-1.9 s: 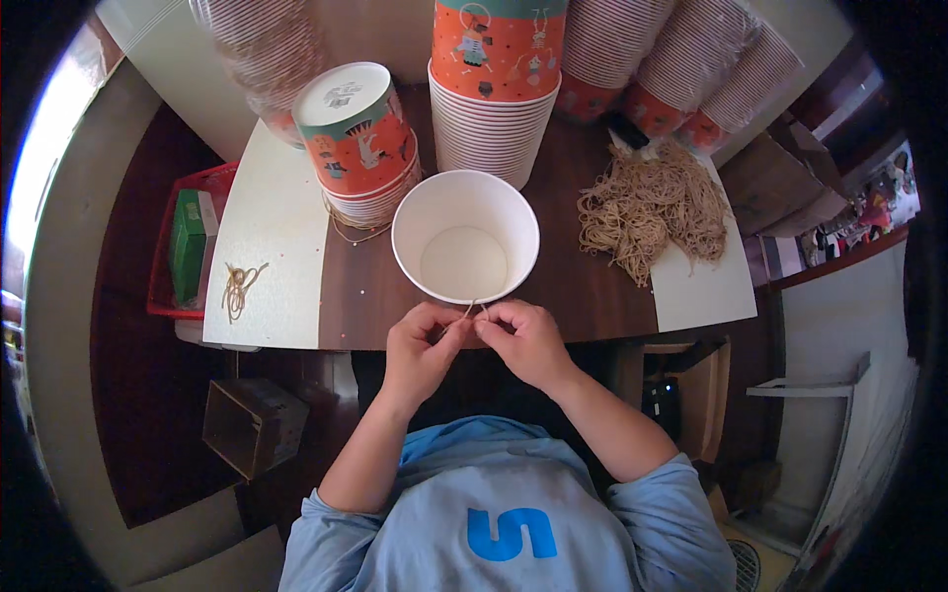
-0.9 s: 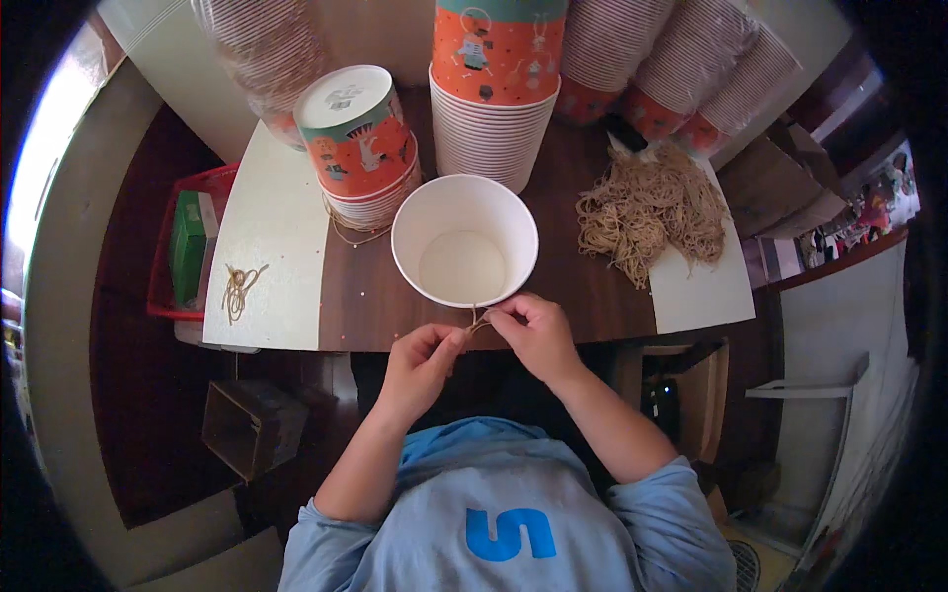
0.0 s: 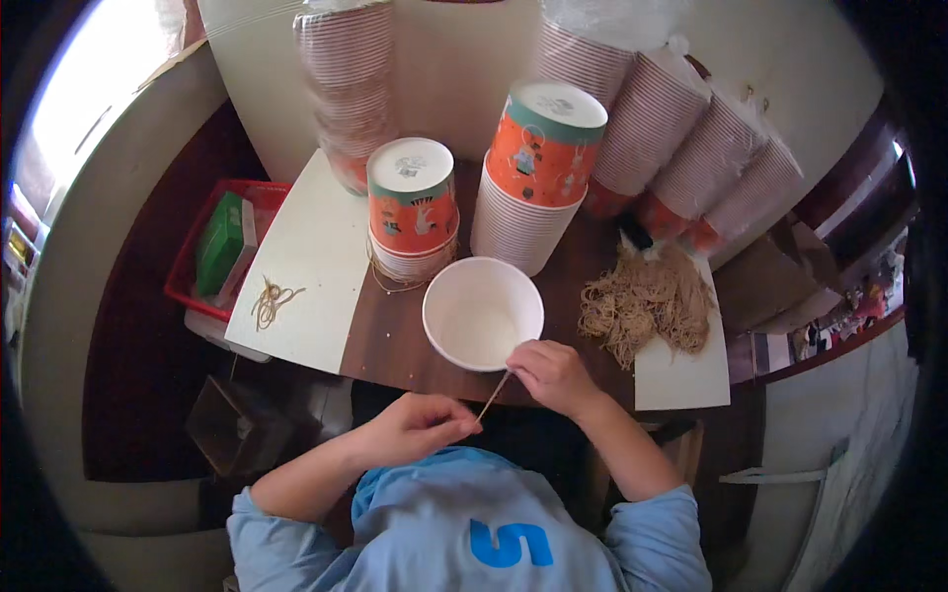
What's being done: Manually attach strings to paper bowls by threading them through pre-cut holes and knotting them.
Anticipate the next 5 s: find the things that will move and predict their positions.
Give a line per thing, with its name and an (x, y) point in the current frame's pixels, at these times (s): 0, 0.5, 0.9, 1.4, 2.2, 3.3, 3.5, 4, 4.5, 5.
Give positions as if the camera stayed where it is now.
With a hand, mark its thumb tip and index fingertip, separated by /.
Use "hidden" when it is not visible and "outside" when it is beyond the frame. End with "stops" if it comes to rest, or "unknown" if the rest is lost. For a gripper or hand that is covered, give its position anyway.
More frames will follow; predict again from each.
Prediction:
orange and teal paper bowl: (483, 314) (512, 328) (516, 326) (516, 326) (516, 326) (516, 326) (516, 326) (517, 329) (506, 369) (503, 388)
tan twine string: (493, 395) (475, 378) (500, 347) (537, 370) (508, 381) (531, 371) (532, 372) (558, 347) (528, 390) (522, 405)
left hand: (465, 428)/(473, 428) (408, 372)/(413, 388) (478, 346)/(488, 365) (496, 380)/(496, 402) (475, 385)/(482, 396) (482, 421)/(482, 418) (482, 425)/(480, 421) (465, 322)/(458, 292) (462, 334)/(478, 314) (463, 336)/(469, 331)
right hand: (515, 371)/(516, 364) (543, 376)/(543, 320) (516, 336)/(511, 333) (490, 408)/(487, 337) (485, 402)/(480, 370) (501, 419)/(503, 410) (500, 423)/(504, 413) (550, 308)/(555, 305) (563, 338)/(565, 342) (559, 363)/(563, 360)

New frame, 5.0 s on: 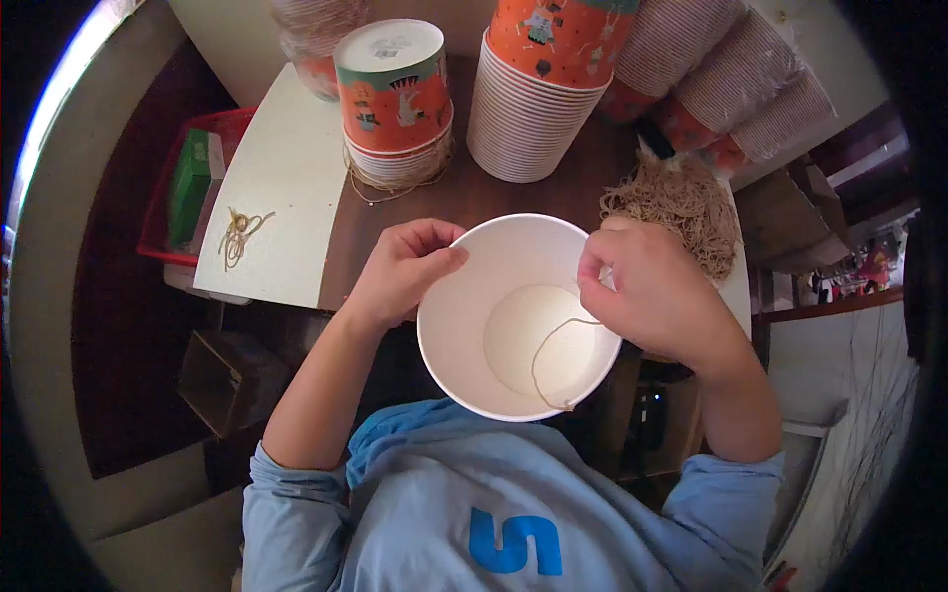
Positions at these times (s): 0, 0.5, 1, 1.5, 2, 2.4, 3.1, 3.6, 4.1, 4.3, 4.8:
orange and teal paper bowl: (518, 317) (508, 317) (513, 292) (520, 271) (520, 273) (520, 273) (520, 273) (527, 250) (544, 234) (538, 237) (523, 248)
tan twine string: (545, 340) (544, 346) (553, 305) (588, 290) (591, 290) (592, 290) (592, 290) (583, 243) (601, 244) (579, 217) (473, 281)
left hand: (462, 250)/(470, 244) (469, 245)/(462, 247) (459, 250)/(448, 237) (433, 260)/(437, 252) (434, 254)/(438, 244) (435, 250)/(442, 240) (436, 252)/(444, 240) (447, 275)/(448, 278) (451, 311)/(455, 315) (469, 281)/(476, 283) (464, 296)/(475, 295)
right hand: (593, 283)/(597, 280) (574, 288)/(579, 286) (551, 254)/(557, 252) (478, 252)/(482, 253) (470, 252)/(473, 258) (469, 249)/(473, 255) (464, 248)/(471, 253) (472, 267)/(472, 256) (536, 324)/(543, 306) (509, 305)/(509, 292) (506, 258)/(518, 250)

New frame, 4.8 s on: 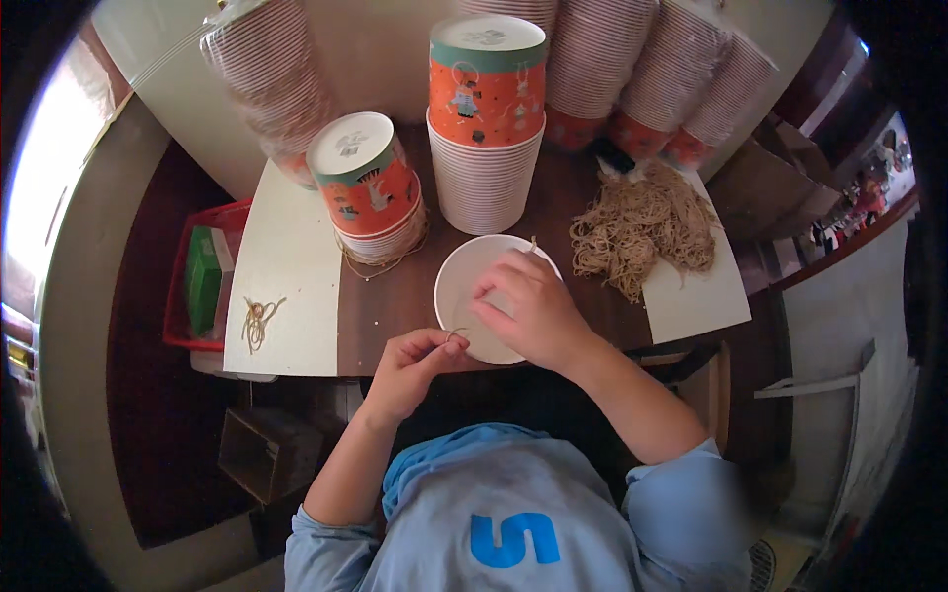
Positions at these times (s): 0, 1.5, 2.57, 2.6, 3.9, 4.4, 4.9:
orange and teal paper bowl: (493, 297) (463, 281) (420, 294) (420, 294) (425, 282) stops
tan twine string: (458, 333) (453, 347) (444, 355) (444, 355) (440, 348) stops
left hand: (454, 346)/(465, 343) (447, 361)/(447, 356) (445, 369)/(443, 362) (444, 369)/(442, 362) (433, 359)/(433, 357) (434, 360)/(433, 356) (449, 361)/(450, 357)
right hand: (479, 309)/(487, 301) (472, 358)/(466, 348) (457, 353)/(446, 358) (457, 353)/(447, 357) (470, 367)/(472, 360) stops

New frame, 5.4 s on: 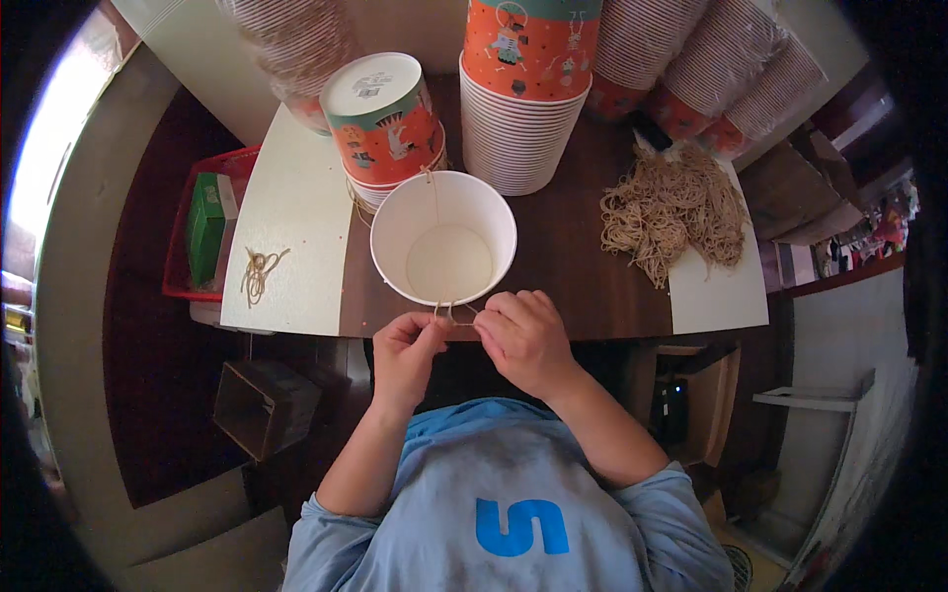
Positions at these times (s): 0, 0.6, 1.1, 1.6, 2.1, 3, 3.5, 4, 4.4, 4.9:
orange and teal paper bowl: (443, 240) (443, 240) (442, 242) (460, 248) (469, 267) (452, 271) (449, 273) (314, 118) (384, 120) (380, 120)
tan twine string: (449, 309) (447, 311) (428, 296) (438, 286) (435, 281) (436, 244) (426, 363) (362, 228) hidden hidden
left hand: (441, 323)/(445, 322) (442, 327)/(439, 327) (432, 330)/(429, 330) (436, 326)/(435, 328) (419, 322)/(418, 323) (386, 294)/(388, 295) (335, 329)/(350, 323) (340, 201)/(244, 147) (395, 171)/(337, 125) (445, 305)/(433, 274)
right hand: (484, 330)/(486, 329) (488, 325)/(486, 318) (460, 336)/(456, 323) (439, 335)/(442, 315) (442, 340)/(432, 321) (459, 348)/(456, 327) (487, 226)/(484, 207) (385, 137)/(387, 61) (417, 140)/(440, 113) (550, 30)/(567, 1)

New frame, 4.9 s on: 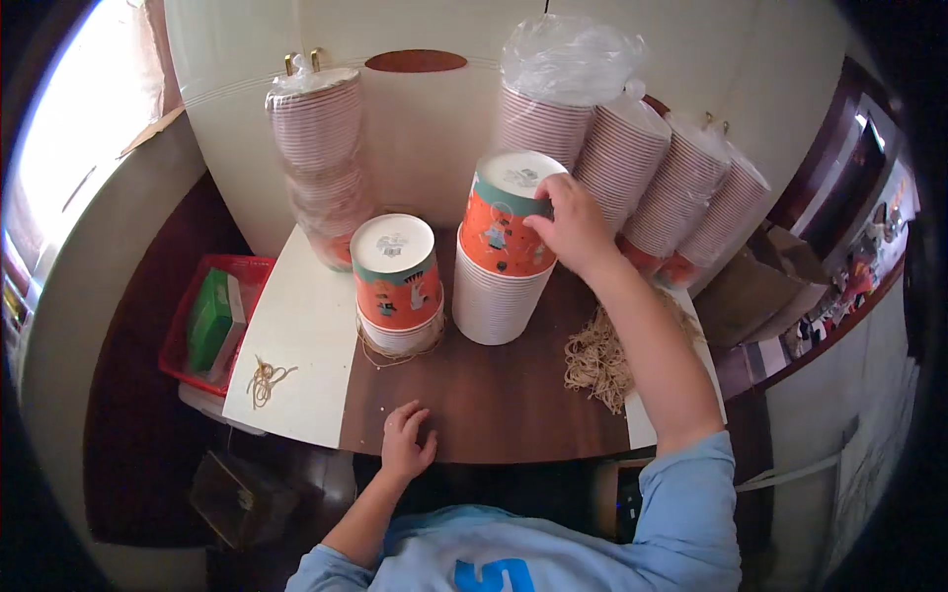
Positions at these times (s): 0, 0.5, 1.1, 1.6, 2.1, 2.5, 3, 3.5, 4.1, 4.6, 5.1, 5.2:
orange and teal paper bowl: (512, 213) (552, 129) (542, 426) (540, 423) (516, 402) stops
tan twine string: hidden hidden hidden hidden hidden hidden hidden hidden hidden (657, 384) (569, 423) (559, 443)
left hand: (433, 432)/(424, 406) (433, 438)/(429, 418) (498, 466)/(473, 424) (503, 462)/(475, 425) (467, 434)/(449, 403) (456, 466)/(447, 441) (466, 466)/(457, 439) (459, 467)/(451, 439) (458, 471)/(462, 457) (524, 416)/(533, 397) (546, 457)/(556, 460) (539, 469)/(545, 472)
right hand: (532, 217)/(546, 194) (620, 137)/(637, 108) (588, 411)/(569, 399) (597, 409)/(578, 400) (592, 404)/(581, 389) (799, 562)/outside (819, 532)/outside (720, 393)/(707, 399) (623, 345)/(621, 347) (672, 352)/(665, 374) (592, 428)/(593, 426) (573, 441)/(579, 397)

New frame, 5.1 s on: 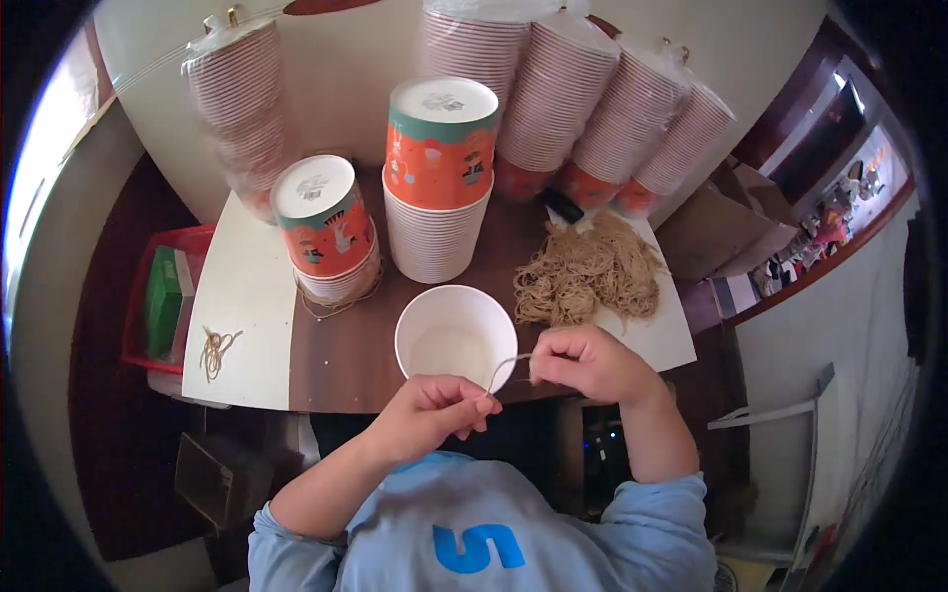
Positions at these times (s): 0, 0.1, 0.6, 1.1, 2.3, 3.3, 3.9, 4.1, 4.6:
tan twine string: (505, 364) (498, 386) (464, 415) (463, 411) (472, 410) stops
left hand: (482, 403)/(496, 406) (478, 417)/(487, 419) (451, 421)/(466, 429) (454, 426)/(466, 434) (386, 370)/(385, 359) stops
right hand: (531, 368)/(534, 366) (513, 384)/(515, 334) (477, 420)/(472, 410) (479, 427)/(478, 421) (412, 354)/(413, 353) (405, 355)/(406, 355) stops

